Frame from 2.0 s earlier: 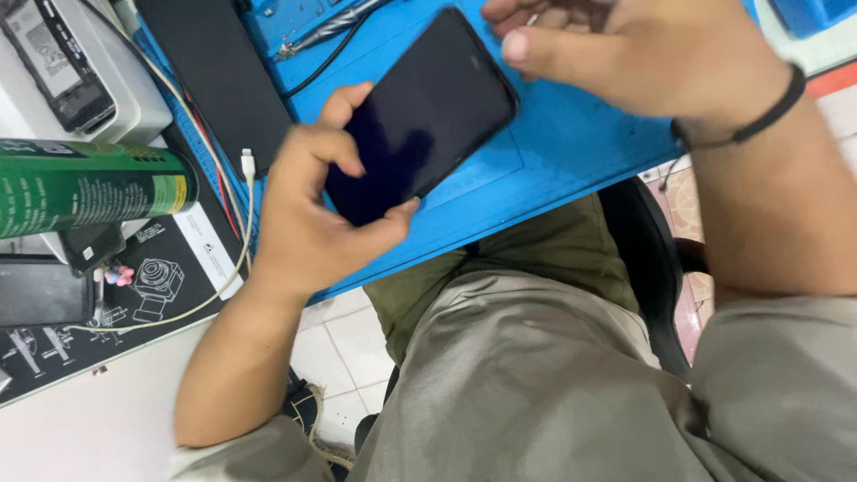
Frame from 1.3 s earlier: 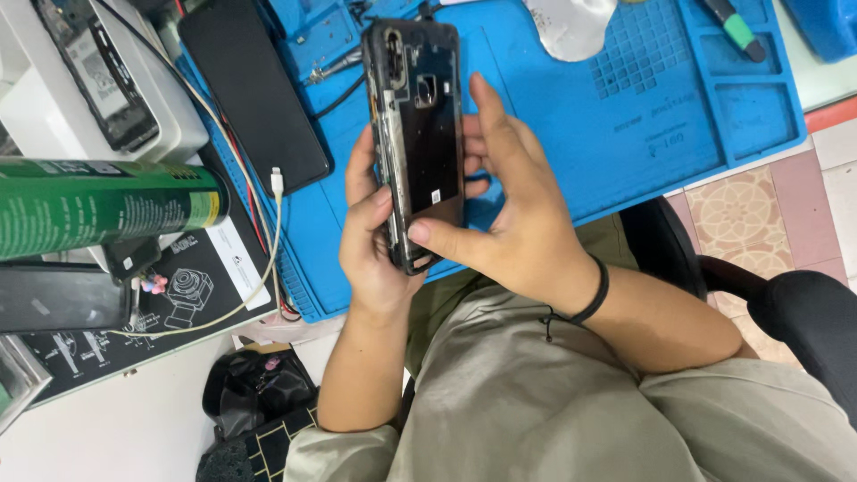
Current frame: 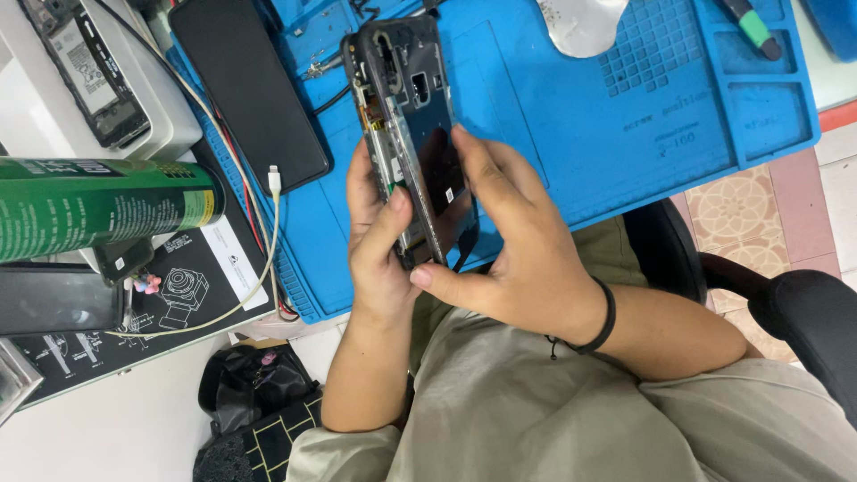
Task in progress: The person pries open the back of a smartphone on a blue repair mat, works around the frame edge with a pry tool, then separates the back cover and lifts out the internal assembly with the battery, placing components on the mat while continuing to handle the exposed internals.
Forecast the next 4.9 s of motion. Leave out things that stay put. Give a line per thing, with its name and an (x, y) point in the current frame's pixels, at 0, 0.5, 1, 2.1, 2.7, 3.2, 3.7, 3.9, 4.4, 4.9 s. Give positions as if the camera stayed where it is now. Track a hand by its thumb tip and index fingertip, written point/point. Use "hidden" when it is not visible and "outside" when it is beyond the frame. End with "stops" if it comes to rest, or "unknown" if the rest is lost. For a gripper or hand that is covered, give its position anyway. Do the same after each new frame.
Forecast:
smartphone body with battery: (388, 154) (382, 153) (380, 158) (386, 145) (377, 159) (376, 166) (391, 151) (384, 157) (392, 169) (398, 171)
black phone back cover with silver lining: (423, 141) (416, 140) (416, 144) (388, 142) (377, 156) (375, 163) (400, 144) (405, 142) (410, 144) (416, 140)
left hand: (400, 198)/(377, 130) (390, 190)/(370, 134) (381, 203)/(371, 134) (334, 178)/(395, 138) (353, 181)/(386, 154) (340, 183)/(386, 153) (366, 185)/(435, 148) (369, 182)/(422, 144) stops
right hand: (420, 281)/(461, 131) (412, 286)/(466, 119) (421, 282)/(460, 119) (401, 258)/(453, 127) (400, 288)/(431, 192) (398, 294)/(427, 200) (409, 266)/(437, 125) (419, 260)/(444, 120) (440, 264)/(452, 116) (460, 260)/(460, 111)

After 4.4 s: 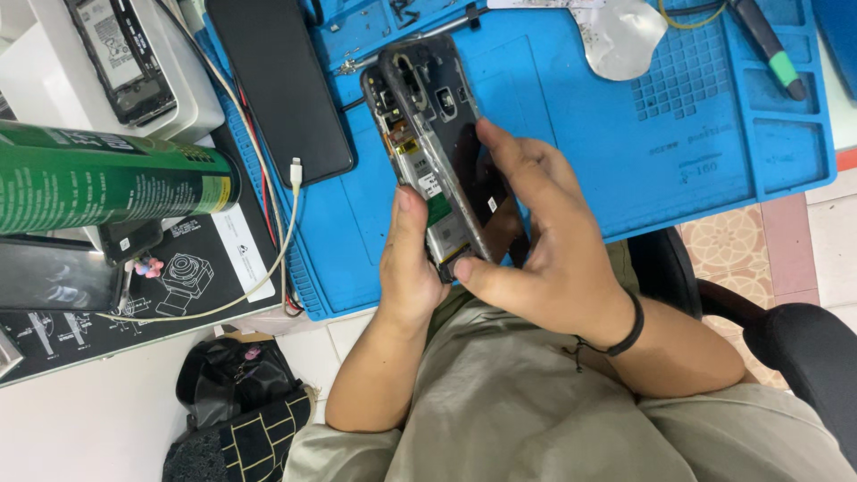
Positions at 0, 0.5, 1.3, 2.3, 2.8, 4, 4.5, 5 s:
smartphone body with battery: (422, 174) (427, 176) (402, 173) (400, 200) (462, 185) (529, 185) (520, 187) (520, 187)
black phone back cover with silver lining: (455, 151) (461, 148) (511, 95) (340, 174) stops
small silver metal bracket: hidden hidden hidden hidden (486, 140) hidden (458, 186) (458, 186)
left hand: (401, 192)/(447, 151) (395, 191)/(443, 153) (343, 200)/(440, 155) (386, 249)/(417, 181) (421, 213)/(475, 170) (482, 262)/(394, 179) (489, 259)/(390, 177) (502, 254)/(445, 189)
right hand: (461, 273)/(489, 127) (481, 270)/(495, 123) (581, 139)/(553, 121) (421, 136)/(409, 132) (506, 185)/(495, 140) (576, 223)/(501, 148) unknown

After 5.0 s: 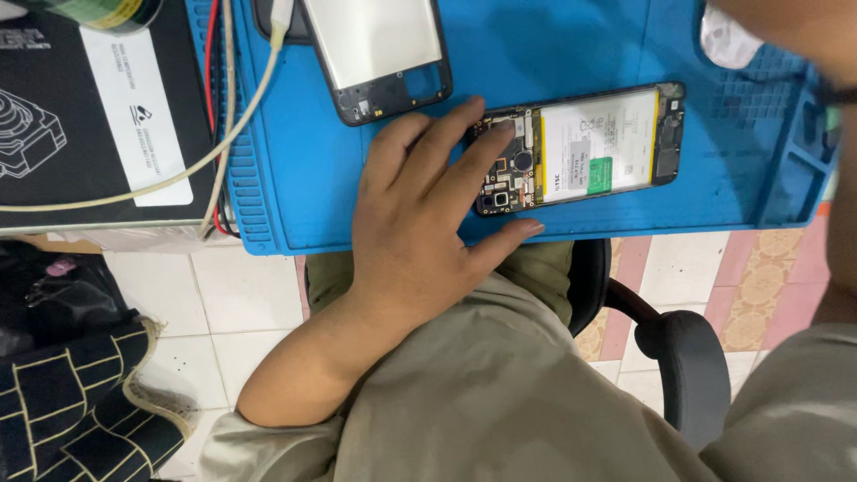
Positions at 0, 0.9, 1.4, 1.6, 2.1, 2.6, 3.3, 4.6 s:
gray precision screwdriver: hidden (644, 100) (647, 84) (601, 17) (554, 20) hidden hidden hidden
left hand: (531, 225)/(504, 130) (536, 226)/(507, 139) (536, 227)/(501, 137) (533, 225)/(499, 122) (531, 224)/(490, 107) (534, 220)/(488, 113) stops
right hand: (695, 37)/outside (670, 113)/(668, 77) (680, 100)/(680, 68) (664, 79)/(665, 55) (582, 118)/(589, 81) (548, 140)/(553, 106) (535, 125)/(535, 102) (544, 130)/(539, 112)

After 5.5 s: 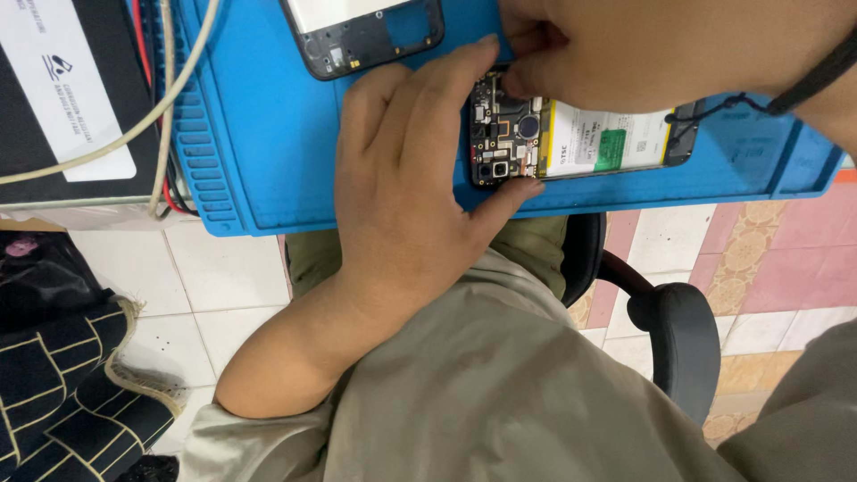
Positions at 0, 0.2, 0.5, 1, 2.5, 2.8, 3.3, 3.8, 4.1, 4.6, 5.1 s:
left hand: (531, 184)/(481, 67) (533, 184)/(483, 67) (527, 186)/(481, 70) (521, 184)/(477, 68) (528, 179)/(478, 73) (522, 185)/(460, 49) (531, 182)/(467, 41) (529, 185)/(468, 47) (527, 181)/(471, 46) (530, 185)/(473, 58) (526, 184)/(480, 55)
right hand: (510, 87)/(538, 51) (508, 84)/(543, 56) (499, 83)/(549, 68) (496, 68)/(533, 75) (546, 98)/(545, 98) (533, 86)/(542, 90) (556, 88)/(543, 61) (588, 102)/(547, 73) (584, 114)/(544, 67) (608, 113)/(630, 83) (595, 135)/(592, 118)

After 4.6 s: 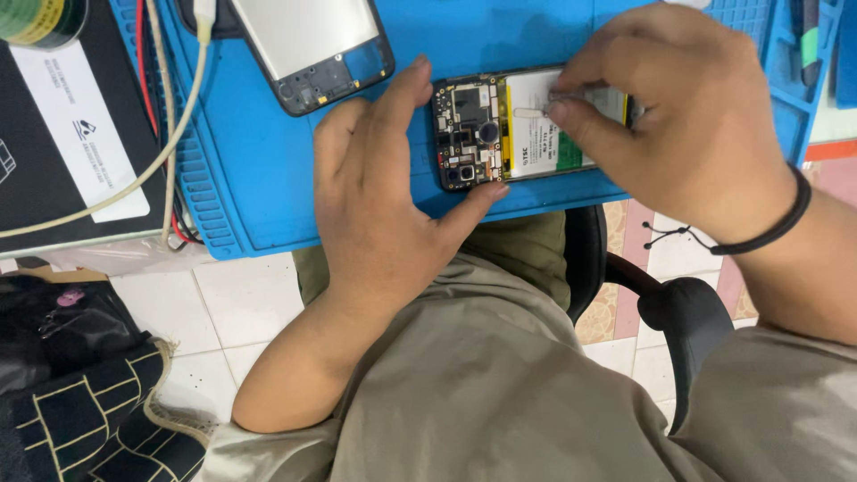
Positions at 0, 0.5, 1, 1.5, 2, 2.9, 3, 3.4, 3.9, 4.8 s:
small silver metal bracket: (530, 114) (529, 128) (531, 109) (533, 112) (524, 108) (508, 101) (506, 100) (500, 106) (497, 103) hidden
left hand: (501, 188)/(420, 78) (497, 188)/(428, 75) (496, 190)/(431, 86) (492, 188)/(428, 87) (490, 186)/(432, 88) (474, 192)/(422, 91) (480, 186)/(424, 80) stops
right hand: (567, 115)/(580, 86) (557, 136)/(548, 120) (546, 117)/(533, 98) (548, 122)/(533, 110) (527, 100)/(509, 84) (522, 101)/(508, 85) (523, 91)/(509, 74) (515, 95)/(501, 81) (512, 97)/(493, 82) (521, 114)/(496, 80)

